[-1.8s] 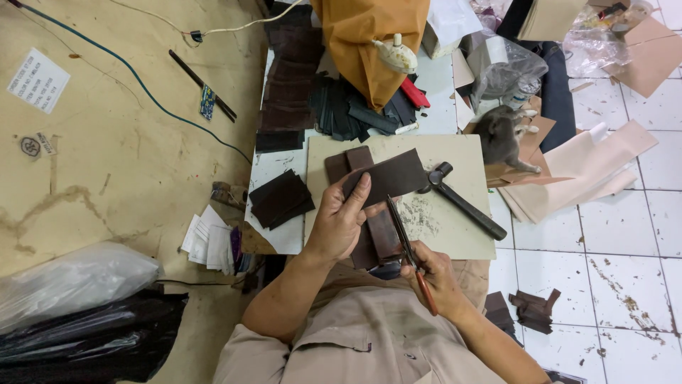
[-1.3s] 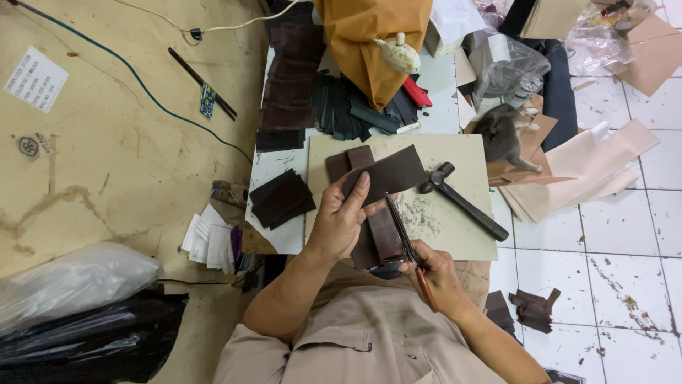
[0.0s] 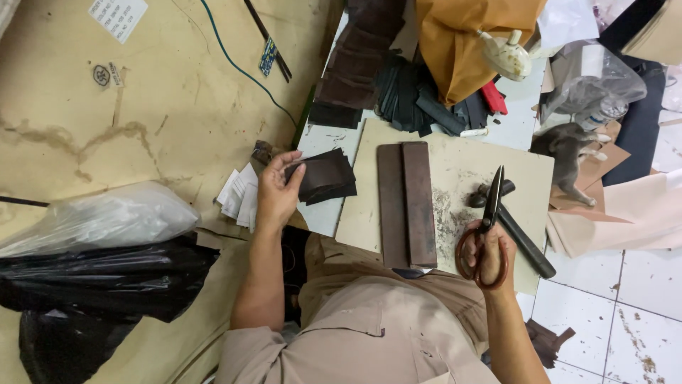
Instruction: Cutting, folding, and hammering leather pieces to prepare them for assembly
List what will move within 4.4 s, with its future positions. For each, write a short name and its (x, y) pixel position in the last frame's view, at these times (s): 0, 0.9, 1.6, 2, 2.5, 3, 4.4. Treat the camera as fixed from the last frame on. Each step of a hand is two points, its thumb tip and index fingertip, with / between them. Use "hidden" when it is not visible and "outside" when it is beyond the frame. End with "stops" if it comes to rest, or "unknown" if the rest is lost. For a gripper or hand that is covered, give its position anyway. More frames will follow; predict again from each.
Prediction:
dark brown rectangular leather piece: (320, 173) (337, 173) stops
left hand: (303, 165)/(299, 150) (323, 143)/(323, 148) (344, 136)/(340, 134) (349, 113)/(326, 101) (354, 115)/(324, 97) (354, 117)/(324, 97) (352, 110)/(324, 92)

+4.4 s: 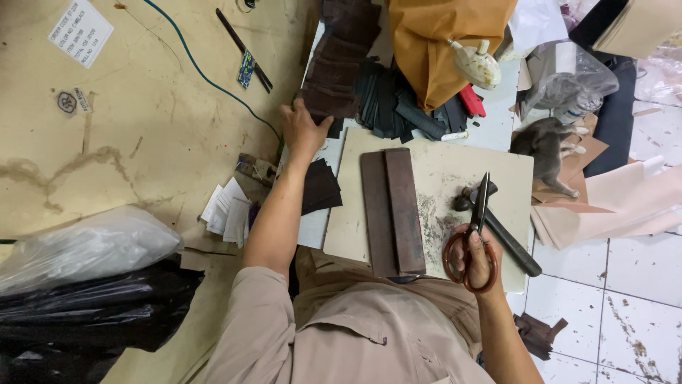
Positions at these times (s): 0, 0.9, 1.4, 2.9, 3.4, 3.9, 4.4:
scissors with copper-red handles: (476, 230) (479, 228) (477, 231) (480, 243) (480, 249) (475, 250) (444, 281)
dark brown leather piece with rounded corner: (328, 107) (334, 103) (365, 167) (428, 238) (426, 256) (429, 248) (407, 191)
left hand: (332, 120)/(303, 103) (326, 106)/(308, 98) (340, 148)/(340, 142) (421, 235)/(423, 220) (427, 243)/(418, 241) (427, 242)/(416, 242) (406, 175)/(401, 185)
right hand: (476, 231)/(458, 228) (479, 231)/(461, 227) (474, 228)/(456, 236) (454, 241)/(459, 231) (455, 246)/(463, 237) (446, 245)/(457, 239) (442, 291)/(426, 280)

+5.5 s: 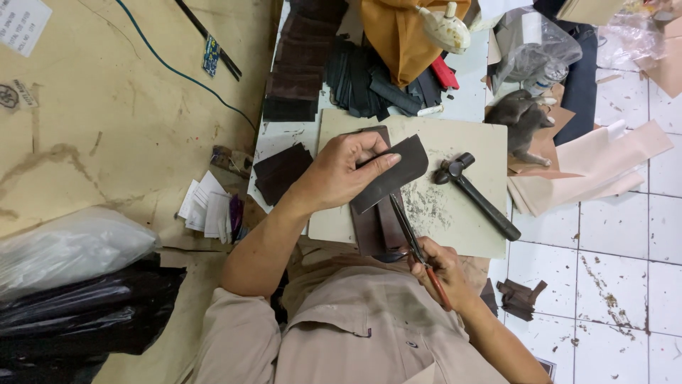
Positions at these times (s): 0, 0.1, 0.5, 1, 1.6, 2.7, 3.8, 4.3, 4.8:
scissors with copper-red handles: (418, 253) (418, 253) (416, 250) (416, 249) (431, 227) (433, 199) stops
dark brown leather piece with rounded corner: (390, 173) (390, 172) (390, 176) (389, 175) (367, 155) (350, 184) (379, 197) stops
long brown hinged folding board: (375, 208) (375, 208) (375, 208) (375, 208) (375, 208) (358, 193) (380, 182) stops
left hand: (393, 157)/(389, 166) (393, 158)/(389, 167) (394, 162)/(388, 170) (393, 161)/(388, 169) (372, 140)/(368, 129) (339, 187)/(339, 177) (384, 198)/(383, 183) (385, 190)/(383, 180) (386, 193)/(385, 180)
right hand: (408, 261)/(405, 260) (408, 261)/(405, 260) (406, 260)/(405, 257) (405, 256)/(404, 253) (417, 241)/(428, 231) (371, 226)/(394, 190) (402, 209)/(423, 172) stops

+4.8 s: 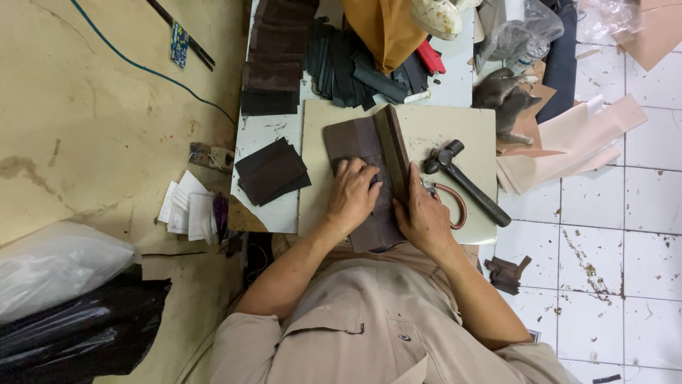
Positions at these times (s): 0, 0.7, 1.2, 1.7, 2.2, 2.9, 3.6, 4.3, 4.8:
dark brown leather piece with rounded corner: (372, 183) (371, 184) (370, 183) hidden hidden hidden (390, 197) (382, 202) (408, 150)
long brown hinged folding board: (375, 178) (371, 177) (365, 180) (361, 180) (361, 184) (365, 185) (365, 173) stops
left hand: (379, 184)/(376, 171) (384, 201)/(375, 165) (379, 206)/(373, 174) (370, 210)/(373, 170) (358, 198)/(367, 175) (366, 181)/(356, 136) (376, 189)/(368, 176) (374, 194)/(368, 186) (420, 156)/(423, 149)
right hand: (394, 204)/(413, 161) (393, 206)/(411, 161) (384, 218)/(387, 180) (355, 228)/(373, 191) (338, 190)/(343, 127) (380, 229)/(382, 161) (403, 221)/(418, 174) (394, 202)/(394, 187) (449, 179)/(457, 162)

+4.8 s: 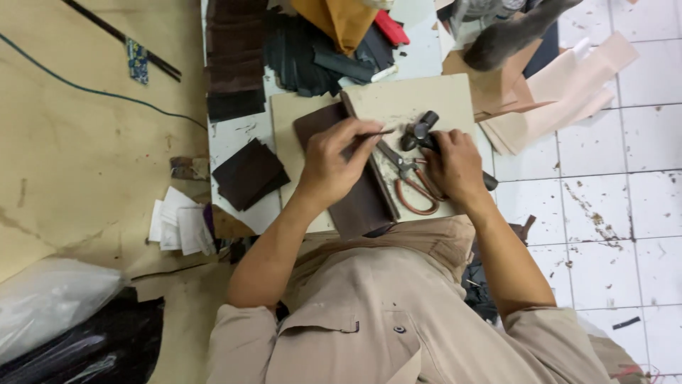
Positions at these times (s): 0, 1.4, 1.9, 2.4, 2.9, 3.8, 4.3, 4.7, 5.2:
black ball-peen hammer: (448, 153) (452, 138) (445, 153) (462, 143) (447, 134) (458, 113) (446, 134) (445, 149) (437, 163)
dark brown leather piece with rounded corner: (370, 133) (409, 122) (409, 124) (410, 123) (407, 123) (406, 122) (408, 124) (408, 124) (414, 121)
left hand: (383, 137)/(384, 129) (429, 184)/(411, 149) (420, 181)/(408, 156) (419, 179)/(406, 160) (422, 180)/(410, 154) (423, 180)/(409, 152) (416, 174)/(404, 153) (400, 167)/(400, 148) (395, 133)/(392, 120)
right hand: (428, 153)/(433, 134) (436, 127)/(437, 118) (433, 145)/(433, 134) (452, 136)/(447, 130) (433, 127)/(434, 124) (451, 103)/(446, 100) (435, 128)/(436, 122) (440, 146)/(435, 137) (429, 159)/(429, 146)

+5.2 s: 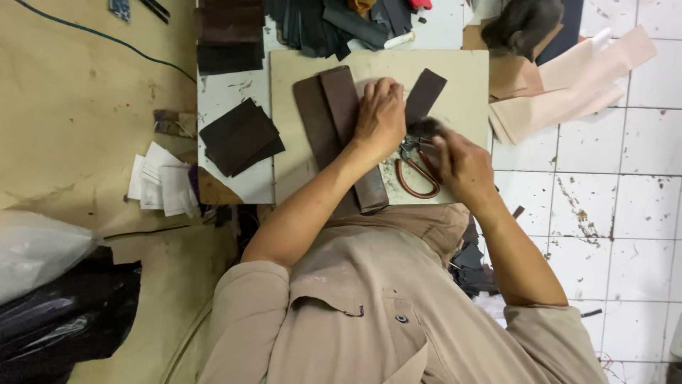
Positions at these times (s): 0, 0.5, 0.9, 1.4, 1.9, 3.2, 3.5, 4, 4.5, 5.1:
black ball-peen hammer: (442, 147) (478, 125) (457, 117) (446, 116) (445, 116) (458, 120) stops
dark brown rectangular leather piece: (241, 139) (241, 139) (241, 139) (241, 139) (242, 146) (341, 175) (367, 172) (310, 165) (349, 148) (352, 148)
dark brown leather piece with rounded corner: (423, 98) (437, 95) (309, 181) (244, 210) (237, 188) stops
left hand: (401, 109)/(399, 94) (426, 117)/(421, 102) (306, 195)/(305, 196) (243, 219)/(241, 207) (246, 165)/(220, 142) (326, 169)/(336, 168) (340, 184)/(341, 164) (298, 158)/(283, 130) (354, 157)/(350, 129) (358, 157)/(357, 132)
right hand: (434, 141)/(436, 127) (466, 121)/(473, 111) (443, 111)/(452, 98) (432, 109)/(445, 103) (433, 109)/(444, 102) (360, 157)/(360, 146) (389, 152)/(389, 143) (355, 191)/(359, 143) (392, 176)/(396, 133) (375, 171)/(397, 128)

